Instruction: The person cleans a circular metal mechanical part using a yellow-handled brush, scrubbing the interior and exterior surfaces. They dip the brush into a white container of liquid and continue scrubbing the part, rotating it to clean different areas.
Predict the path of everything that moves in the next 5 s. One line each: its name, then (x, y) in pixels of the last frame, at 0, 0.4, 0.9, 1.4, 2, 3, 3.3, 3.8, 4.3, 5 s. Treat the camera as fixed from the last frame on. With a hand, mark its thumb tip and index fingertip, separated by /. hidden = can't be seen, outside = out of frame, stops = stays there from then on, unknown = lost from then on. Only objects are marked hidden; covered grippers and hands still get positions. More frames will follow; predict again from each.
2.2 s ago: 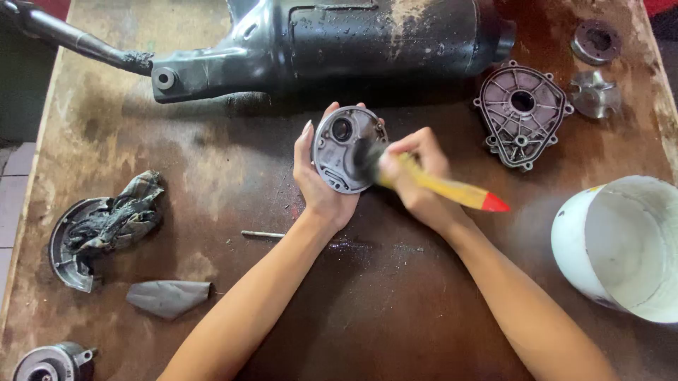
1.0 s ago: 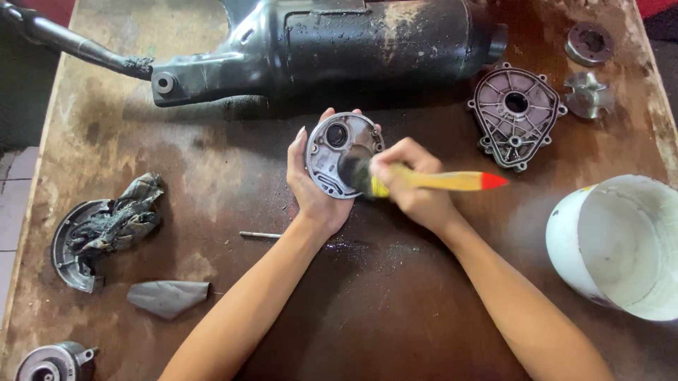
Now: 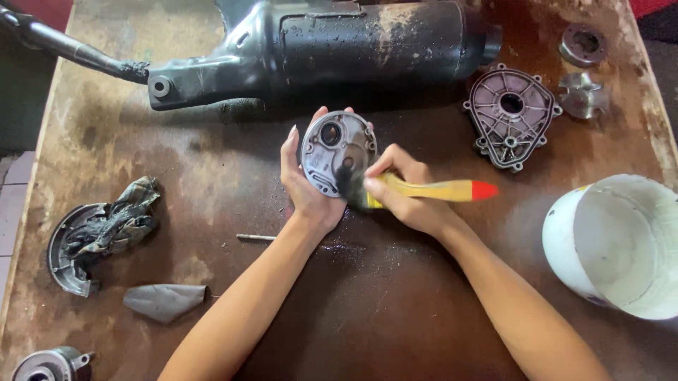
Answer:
round silver metal cover: (338, 153) (341, 156) (341, 155) (339, 155) (345, 156) (357, 159) (352, 161) (356, 162) (347, 157) (346, 155)
yellow-handled brush with red tip: (415, 190) (427, 175) (417, 183) (414, 195) (409, 191) (421, 173) (414, 184) (415, 194) (400, 210) (425, 176)
left hand: (291, 130)/(329, 106) (296, 133)/(333, 108) (293, 129)/(332, 108) (294, 131)/(331, 107) (307, 129)/(341, 108) (328, 130)/(352, 99) (321, 129)/(346, 98) (327, 132)/(349, 99) (310, 128)/(337, 98) (310, 128)/(338, 98)
right hand: (370, 183)/(376, 177) (383, 157)/(388, 156) (371, 180)/(375, 175) (368, 185)/(372, 176) (362, 182)/(365, 169) (385, 142)/(392, 134) (372, 160)/(379, 145) (369, 173)/(372, 164) (356, 193)/(359, 184) (387, 147)/(390, 144)

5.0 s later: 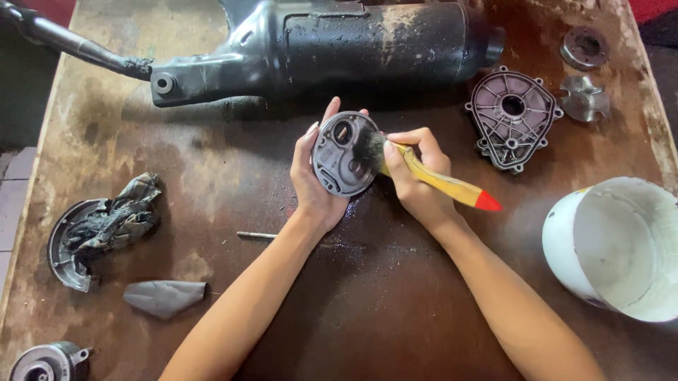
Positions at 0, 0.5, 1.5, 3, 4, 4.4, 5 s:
yellow-handled brush with red tip: (426, 176) (425, 175) (422, 177) (418, 182) (427, 170) (414, 194) (411, 198)
left hand: (311, 126)/(339, 96) (306, 127)/(335, 95) (302, 128)/(337, 98) (295, 128)/(331, 100) (305, 130)/(339, 101) (300, 129)/(336, 103) (297, 129)/(333, 103)
right hand: (388, 146)/(392, 143) (389, 149)/(392, 150) (380, 162)/(381, 161) (376, 167)/(378, 166) (386, 152)/(386, 153) (374, 175)/(374, 174) (364, 184)/(374, 176)

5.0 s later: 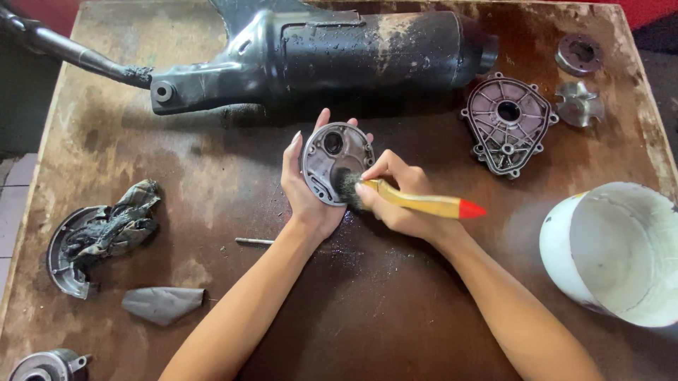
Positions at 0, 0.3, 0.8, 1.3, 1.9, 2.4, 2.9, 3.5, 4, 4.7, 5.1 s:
yellow-handled brush with red tip: (409, 201) (414, 187) (414, 190) (408, 190) (408, 197) (413, 179) (412, 179) (412, 182) (407, 194) (416, 175) (404, 192)
right hand: (362, 188)/(372, 180) (368, 182)/(373, 180) (365, 183)/(371, 180) (368, 170)/(375, 169) (363, 181)/(369, 176) (375, 153)/(383, 154) (370, 164)/(372, 164) (370, 166)/(373, 167) (362, 183)/(366, 181) (377, 153)/(385, 143) (361, 180)/(368, 167)

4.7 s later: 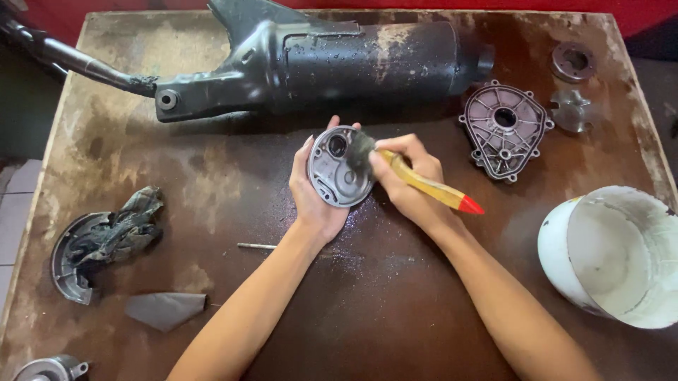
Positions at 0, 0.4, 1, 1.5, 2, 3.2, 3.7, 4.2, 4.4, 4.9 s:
yellow-handled brush with red tip: (413, 179) (402, 195) (404, 199) (403, 188) (413, 188) (410, 203) (411, 192) (415, 187) (412, 204) (408, 201)
left hand: (306, 140)/(337, 116) (303, 138)/(335, 116) (313, 140)/(340, 112) (319, 142)/(345, 115) (307, 137)/(337, 113) (293, 137)/(333, 110) stops
right hand: (375, 157)/(383, 147) (359, 184)/(366, 171) (358, 186)/(362, 176) (364, 167)/(370, 155) (376, 163)/(382, 159) (363, 194)/(364, 187) (374, 165)/(377, 161) (374, 168)/(386, 162) (364, 193)/(374, 185) (365, 180)/(375, 178)

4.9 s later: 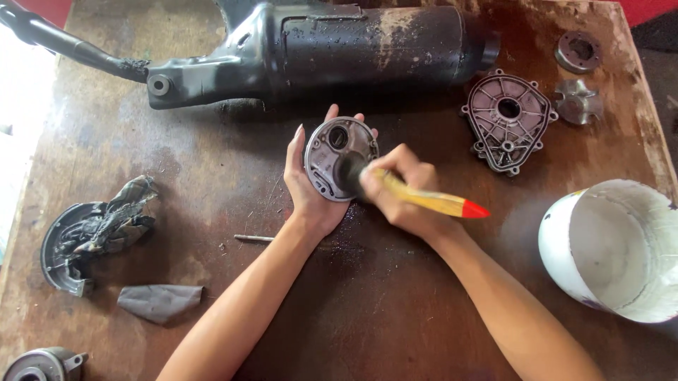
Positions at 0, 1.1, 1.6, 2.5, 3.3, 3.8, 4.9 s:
round silver metal cover: (340, 159) (355, 163) (365, 161) (361, 145) (351, 151) (350, 153) (357, 150)
yellow-handled brush with red tip: (411, 196) (543, 205) (675, 236) (430, 160) (430, 174) (420, 185) (421, 201)
left hand: (296, 128)/(338, 103) (312, 124)/(353, 116) (314, 123)/(384, 124) (318, 125)/(356, 104) (314, 131)/(347, 105) (313, 129)/(348, 104) (319, 126)/(355, 101)
right hand: (367, 174)/(378, 172) (483, 166)/(494, 165) (626, 230)/(635, 229) (395, 128)/(399, 126) (388, 156)/(388, 157) (374, 179)/(376, 173) (389, 169)/(391, 166)

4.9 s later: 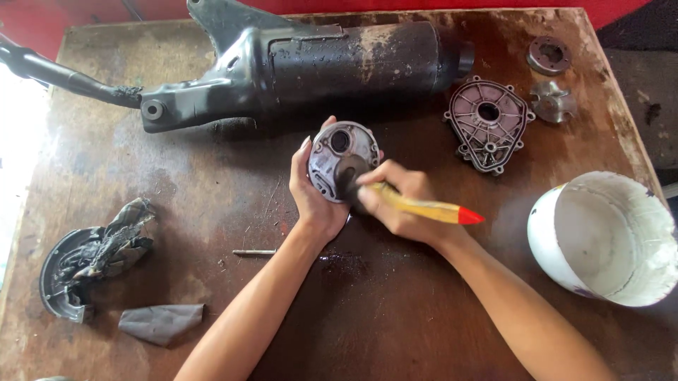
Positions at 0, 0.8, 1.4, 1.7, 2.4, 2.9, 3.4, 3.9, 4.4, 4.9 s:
round silver metal cover: (343, 161) (351, 164) (352, 169) (351, 169) (357, 172) (350, 170) (342, 167) stops
yellow-handled brush with red tip: (408, 205) (417, 178) (404, 197) (405, 196) (407, 199) (405, 222) (404, 215) (413, 190) (418, 185) (405, 201)
left hand: (306, 141)/(338, 115) (316, 143)/(345, 120) (322, 144)/(351, 119) (321, 143)/(348, 116) (323, 143)/(354, 120) (315, 145)/(343, 120) (305, 144)/(333, 117) (302, 143)/(330, 117) (306, 145)/(335, 120) (303, 145)/(334, 122)
right hand: (375, 177)/(377, 174) (379, 152)/(381, 141) (372, 161)/(376, 145) (372, 163)/(374, 150) (356, 187)/(352, 176) (363, 207)/(360, 200) (371, 180)/(370, 173) (378, 170)/(381, 159) (371, 176)/(375, 175) (360, 196)/(367, 184)

